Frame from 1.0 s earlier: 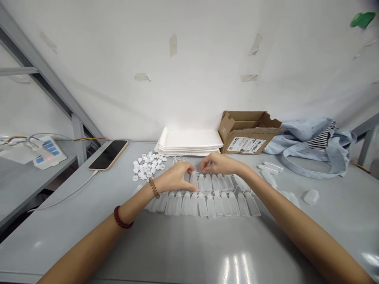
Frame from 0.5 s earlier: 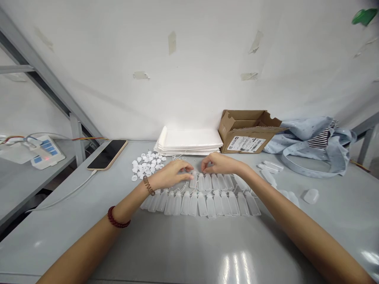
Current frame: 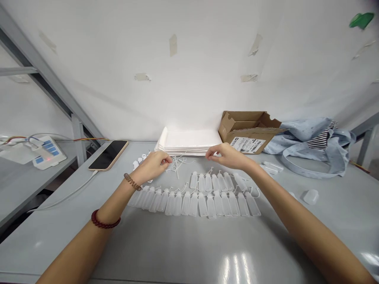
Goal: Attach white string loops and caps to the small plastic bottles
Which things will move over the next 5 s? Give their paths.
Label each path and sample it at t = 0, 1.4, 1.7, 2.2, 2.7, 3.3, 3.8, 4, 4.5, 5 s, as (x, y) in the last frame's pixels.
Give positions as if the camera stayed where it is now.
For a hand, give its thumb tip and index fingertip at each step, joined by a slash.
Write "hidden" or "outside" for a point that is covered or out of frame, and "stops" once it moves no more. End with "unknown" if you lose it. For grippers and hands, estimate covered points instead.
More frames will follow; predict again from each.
small translucent plastic bottle: (269, 178) (222, 162) (207, 174) (208, 179) (205, 185) (204, 184) (200, 187) (187, 177) stops
white string loop: hidden (188, 164) (195, 168) (199, 164) (209, 167) (209, 172) (207, 167) (195, 166) (195, 167) (196, 169)
left hand: (169, 162)/(172, 165) (190, 164)/(193, 164) (198, 173)/(197, 173) (199, 175)/(198, 172) (203, 179)/(205, 178) (207, 192)/(211, 172) (210, 210)/(206, 169) (195, 193)/(193, 165) (193, 189)/(190, 171) (194, 191)/(191, 175)
right hand: (211, 157)/(207, 161) (227, 165)/(227, 162) (214, 181)/(215, 175) (211, 183)/(213, 178) (206, 188)/(211, 185) (203, 190)/(215, 190) (205, 172)/(200, 175) (200, 168)/(198, 170) (199, 166)/(196, 170) (202, 168)/(198, 172)

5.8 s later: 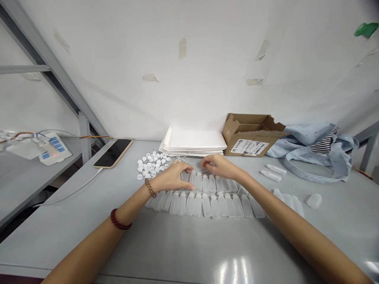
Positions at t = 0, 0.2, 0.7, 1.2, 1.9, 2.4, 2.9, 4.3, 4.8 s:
small translucent plastic bottle: (271, 175) (271, 175) (271, 175) (273, 175) (217, 175) (216, 183) (220, 182) (200, 241) (199, 243)
white string loop: hidden (181, 168) (181, 168) (182, 166) (212, 163) (213, 167) (225, 167) (210, 230) (214, 230)
left hand: (196, 189)/(194, 172) (183, 164)/(183, 161) (180, 161)/(184, 161) (186, 160)/(186, 163) (210, 175)/(208, 167) (214, 184)/(215, 179) (212, 186)/(219, 175) (198, 262)/(204, 227) (171, 173)/(173, 176)
right hand: (209, 165)/(202, 169) (213, 159)/(206, 163) (259, 157)/(252, 161) (277, 168)/(272, 170) (219, 180)/(223, 170) (217, 188)/(220, 184) (218, 186)/(213, 175) (224, 240)/(214, 233) (285, 199)/(283, 196)

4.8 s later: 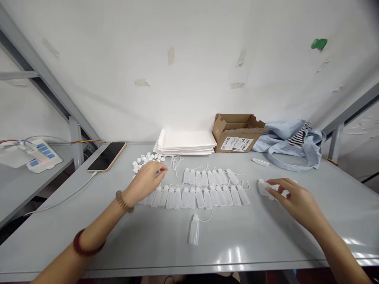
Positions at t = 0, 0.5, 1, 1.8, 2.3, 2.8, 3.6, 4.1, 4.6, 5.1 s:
small translucent plastic bottle: (271, 191) (267, 190) (271, 180) (204, 172) (205, 173) (204, 182) (205, 197) (214, 242) (205, 240) (198, 236)
white string loop: hidden (179, 162) (186, 157) (196, 167) (200, 180) (205, 199) (210, 200) (220, 227) (214, 224) (206, 224)
left hand: (166, 171)/(168, 174) (177, 166)/(176, 168) (185, 162)/(183, 166) (193, 174)/(194, 170) (195, 184)/(205, 180) (200, 187)/(208, 180) (204, 193)/(211, 188) (209, 246)/(223, 229) (205, 253)/(213, 230) (200, 254)/(203, 230)
right hand: (268, 187)/(266, 185) (268, 190)/(267, 187) (266, 180)/(267, 180) (208, 169)/(209, 176) (209, 170)/(211, 176) (207, 171)/(205, 182) (206, 198)/(200, 202) (212, 228)/(204, 235) (224, 226)/(218, 231) (218, 225)/(210, 229)

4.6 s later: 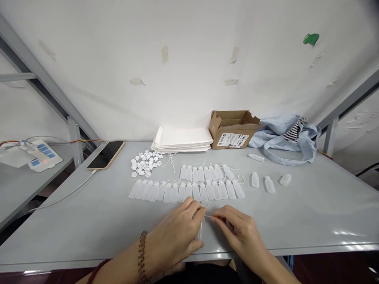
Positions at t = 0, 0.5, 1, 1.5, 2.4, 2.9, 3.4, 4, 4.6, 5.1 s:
small translucent plastic bottle: (200, 230) (193, 227) stops
small translucent plastic bottle: (255, 180) (255, 180) (255, 180) (259, 181) (240, 161) (194, 173) (195, 175) (194, 175) (199, 182) (203, 213)
white string loop: hidden hidden hidden hidden (176, 160) (186, 168) (188, 175) (195, 179) (202, 173) (211, 200)
left hand: (200, 242)/(208, 221) (195, 244)/(198, 222) (194, 247)/(193, 207) (164, 163)/(166, 166) (178, 151)/(179, 155) (185, 165)/(186, 170) (188, 177)/(195, 177) (195, 180)/(198, 179) (201, 190)/(199, 170) (206, 230)/(206, 202)
right hand: (217, 217)/(212, 222) (212, 217)/(205, 221) (214, 216)/(206, 219) (263, 175)/(264, 177) (239, 163)/(239, 159) (200, 179)/(196, 173) (198, 182)/(196, 165) (198, 183)/(192, 171) (202, 178)/(196, 175) (215, 198)/(216, 198)

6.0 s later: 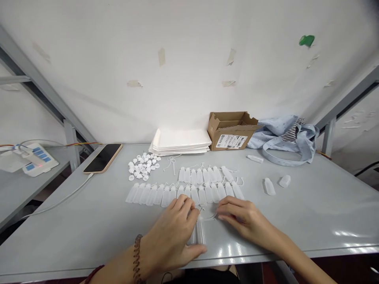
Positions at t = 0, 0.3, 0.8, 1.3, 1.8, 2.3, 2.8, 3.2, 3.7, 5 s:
small translucent plastic bottle: (255, 159) (255, 159) (254, 158) (241, 150) (195, 170) (196, 175) (194, 175) (193, 177) (194, 180) (209, 230)
white string loop: hidden hidden (174, 164) (174, 158) (178, 155) (187, 161) (190, 171) (191, 173) (195, 175) (213, 216)
left hand: (204, 251)/(200, 224) (197, 208)/(194, 197) (173, 160)/(174, 165) (177, 157)/(177, 161) (182, 162)/(184, 166) (184, 166)/(185, 164) (189, 171)/(193, 170) (192, 175)/(197, 169) (198, 189)/(201, 171) (214, 248)/(203, 226)
right hand: (222, 216)/(216, 218) (246, 169)/(244, 171) (259, 163)/(252, 157) (243, 153)/(237, 146) (199, 175)/(192, 168) (198, 179)/(190, 171) (197, 180)/(190, 172) (192, 183)/(189, 169) (196, 181)/(194, 174) (224, 212)/(221, 217)

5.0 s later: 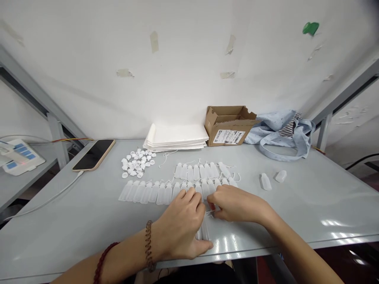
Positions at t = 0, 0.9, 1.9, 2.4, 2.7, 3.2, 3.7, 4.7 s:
small translucent plastic bottle: (265, 181) hidden (257, 154) (204, 171) (202, 168) (202, 169) (197, 187) (220, 226)
white string loop: (210, 212) (219, 214) (219, 214) (219, 214) (219, 214) (219, 214) (219, 214) hidden
white string loop: hidden hidden (176, 153) (190, 158) (186, 173) (198, 176) (209, 178) (227, 211)
left hand: (210, 245)/(198, 223) (198, 196)/(191, 190) (170, 158)/(169, 165) (181, 168)/(182, 174) (182, 178)/(189, 179) (186, 183)/(195, 182) (200, 198)/(200, 170) (219, 237)/(217, 221)
right hand: (220, 208)/(218, 213) (237, 173)/(242, 179) (247, 156)/(249, 155) (204, 176)/(201, 170) (203, 177)/(204, 164) (204, 174)/(201, 163) (201, 181)/(191, 177) (238, 211)/(236, 218)

